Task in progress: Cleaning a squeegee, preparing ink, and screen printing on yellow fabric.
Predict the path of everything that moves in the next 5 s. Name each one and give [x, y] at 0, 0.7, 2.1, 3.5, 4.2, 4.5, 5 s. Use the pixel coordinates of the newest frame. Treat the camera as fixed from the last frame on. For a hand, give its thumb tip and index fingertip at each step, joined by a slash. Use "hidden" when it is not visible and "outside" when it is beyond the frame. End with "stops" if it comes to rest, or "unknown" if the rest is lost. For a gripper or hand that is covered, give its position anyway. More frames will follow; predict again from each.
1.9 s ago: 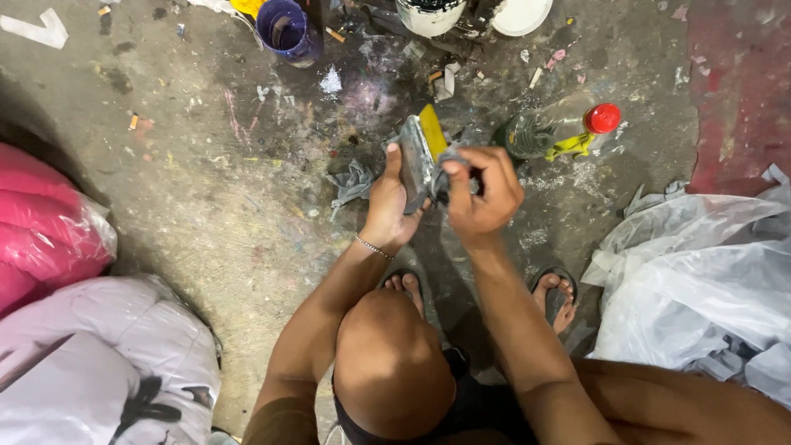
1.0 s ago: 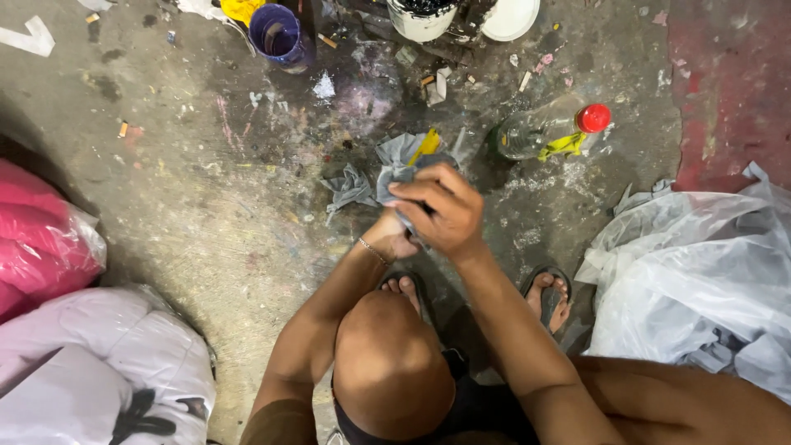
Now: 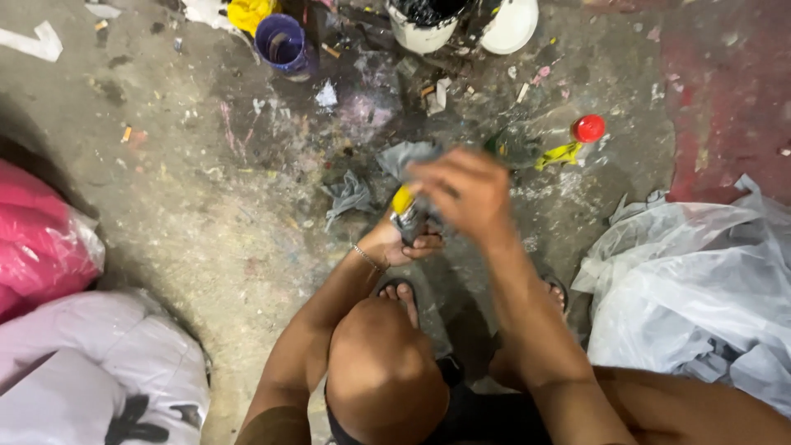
squeegee with yellow blade: [409, 204] [414, 177] [394, 202] [381, 212] [364, 184] [350, 159] [352, 158]
gray cleaning rag: [426, 173] [413, 194] [442, 189] [431, 215] [414, 199] [420, 193] [420, 191]
left hand: [420, 190]/[435, 214] [413, 185]/[428, 201] [378, 178]/[372, 177] [380, 236]/[352, 215] [333, 182]/[345, 179] [304, 165]/[298, 164] [300, 154]/[307, 154]
right hand: [409, 188]/[408, 181] [411, 180]/[409, 176] [440, 172]/[447, 184] [435, 175]/[434, 173] [416, 178]/[414, 176] [426, 173]/[427, 175] [415, 174]/[417, 170]

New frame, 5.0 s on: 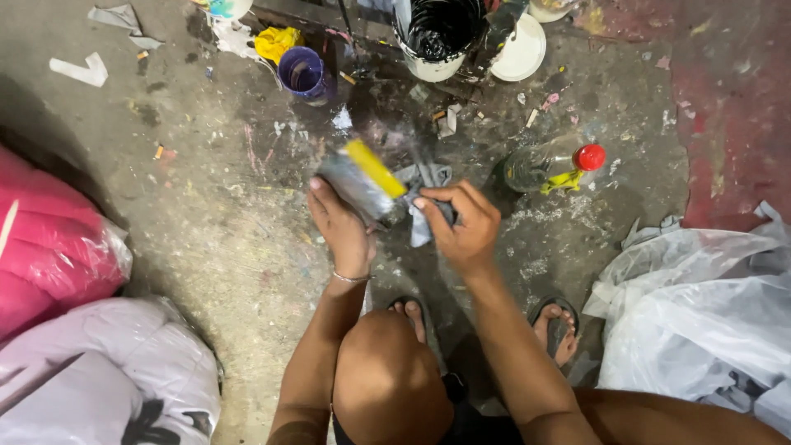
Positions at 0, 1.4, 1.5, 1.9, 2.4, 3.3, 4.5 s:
squeegee with yellow blade: [363, 182] [378, 188] [372, 190] [373, 187] [374, 175] [379, 212] [395, 216]
gray cleaning rag: [426, 214] [429, 203] [418, 200] [429, 205] [425, 207] [396, 188] [406, 179]
left hand: [315, 178]/[322, 177] [350, 182]/[349, 177] [348, 186]/[350, 181] [345, 182]/[344, 180] [346, 169]/[374, 183] [411, 212]/[418, 221] [391, 197]/[417, 213]
right hand: [422, 198]/[424, 194] [422, 188]/[432, 186] [405, 180]/[411, 179] [431, 185]/[427, 177] [433, 206]/[443, 197] [382, 227]/[381, 218] [393, 220]/[392, 216]

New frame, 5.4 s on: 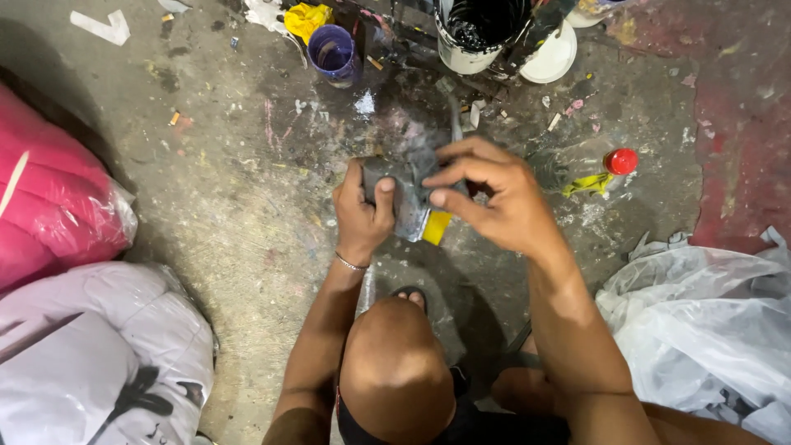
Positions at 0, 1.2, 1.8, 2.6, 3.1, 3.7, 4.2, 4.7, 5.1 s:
squeegee with yellow blade: [405, 204] [367, 163] [372, 162] [357, 177] [366, 180] [349, 158] [336, 170] [362, 164] [393, 161]
gray cleaning rag: [424, 161] [432, 152] [423, 180] [440, 138] [445, 129] [445, 129] [445, 129] [427, 134] [409, 132]
left hand: [385, 182]/[381, 176] [334, 150]/[335, 153] [335, 154]/[362, 169] [365, 180]/[387, 179] [382, 177]/[401, 179] [356, 166]/[396, 174] [353, 177]/[380, 174] [385, 168]/[403, 171] [401, 167]/[418, 170]
right hand: [435, 190]/[434, 179] [406, 177]/[402, 170] [406, 181]/[410, 180] [465, 147]/[445, 143] [498, 152]/[490, 174] [443, 142]/[444, 155] [450, 156]/[450, 152] [435, 145]/[441, 144] [417, 159]/[421, 148]

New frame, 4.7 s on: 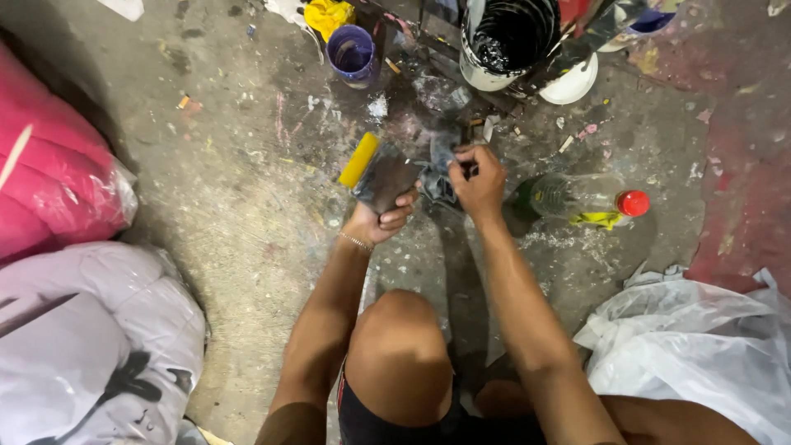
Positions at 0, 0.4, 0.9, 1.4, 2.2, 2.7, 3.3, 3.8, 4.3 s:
squeegee with yellow blade: [377, 173] [407, 173] [415, 179] [415, 177] [348, 161] outside hidden hidden hidden
gray cleaning rag: [445, 151] [430, 152] [443, 166] [447, 163] [555, 114] [555, 114] [555, 114] hidden hidden
left hand: [399, 179]/[417, 184] [416, 180]/[432, 184] [415, 181]/[436, 185] [410, 175]/[439, 192] [361, 167]/[385, 193] outside unknown
right hand: [452, 162]/[458, 162] [434, 176]/[439, 166] [448, 169]/[449, 168] [453, 167]/[449, 169] [440, 214]/[444, 227] unknown

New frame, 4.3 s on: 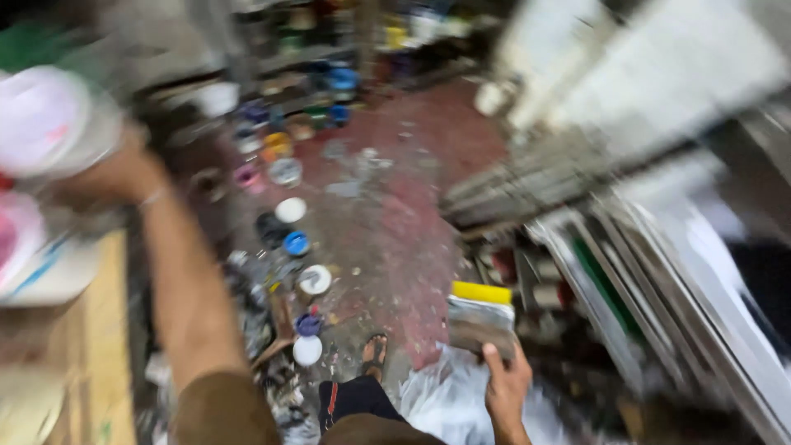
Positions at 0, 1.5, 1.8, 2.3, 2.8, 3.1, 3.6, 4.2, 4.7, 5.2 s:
squeegee with yellow blade: [481, 319] outside outside outside outside outside outside outside outside outside
white ink bucket with orange spatula: [56, 124] outside outside outside outside outside outside outside outside outside
left hand: [120, 116]/[47, 170] outside outside outside outside outside outside outside outside outside
right hand: [491, 345]/[492, 339] outside outside outside outside outside outside outside outside outside

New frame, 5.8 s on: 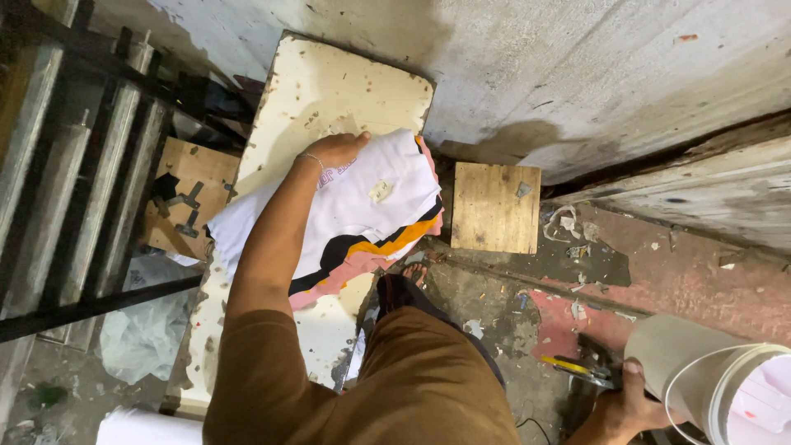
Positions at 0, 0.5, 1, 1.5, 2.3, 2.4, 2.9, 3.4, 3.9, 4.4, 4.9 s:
squeegee with yellow blade: [578, 370] [577, 386] [543, 350] [530, 371] [533, 357] [537, 356] [547, 366] [553, 365] [541, 360] [539, 353] [518, 331]
white ink bucket with orange spatula: [714, 383] [707, 395] [661, 369] [641, 409] [652, 389] [656, 386] [667, 391] [672, 383] [658, 369] [660, 362] [606, 355]
stack of white, black, yellow and pink fabric: [331, 220] [329, 222] [327, 214] [348, 213] [336, 199] [334, 201] [337, 202] [354, 182] [355, 167] [351, 180] [408, 188]
left hand: [369, 133]/[350, 158] [385, 217]/[368, 181] [397, 170]/[392, 137] [379, 169]/[390, 185] [421, 228]/[410, 186] [424, 238]/[416, 196] [388, 186]/[386, 182] [323, 101]/[316, 107] [342, 70]/[330, 74] [368, 110]/[358, 115] [502, 239]/[509, 216]
right hand: [638, 362]/[705, 374] [619, 369]/[630, 415] [597, 349]/[627, 367] [582, 380]/[622, 411] [592, 360]/[620, 379] [592, 358]/[631, 379] [599, 364]/[643, 388] [608, 362]/[658, 383] [593, 359]/[643, 378] [590, 352]/[637, 369] [541, 327]/[588, 343]

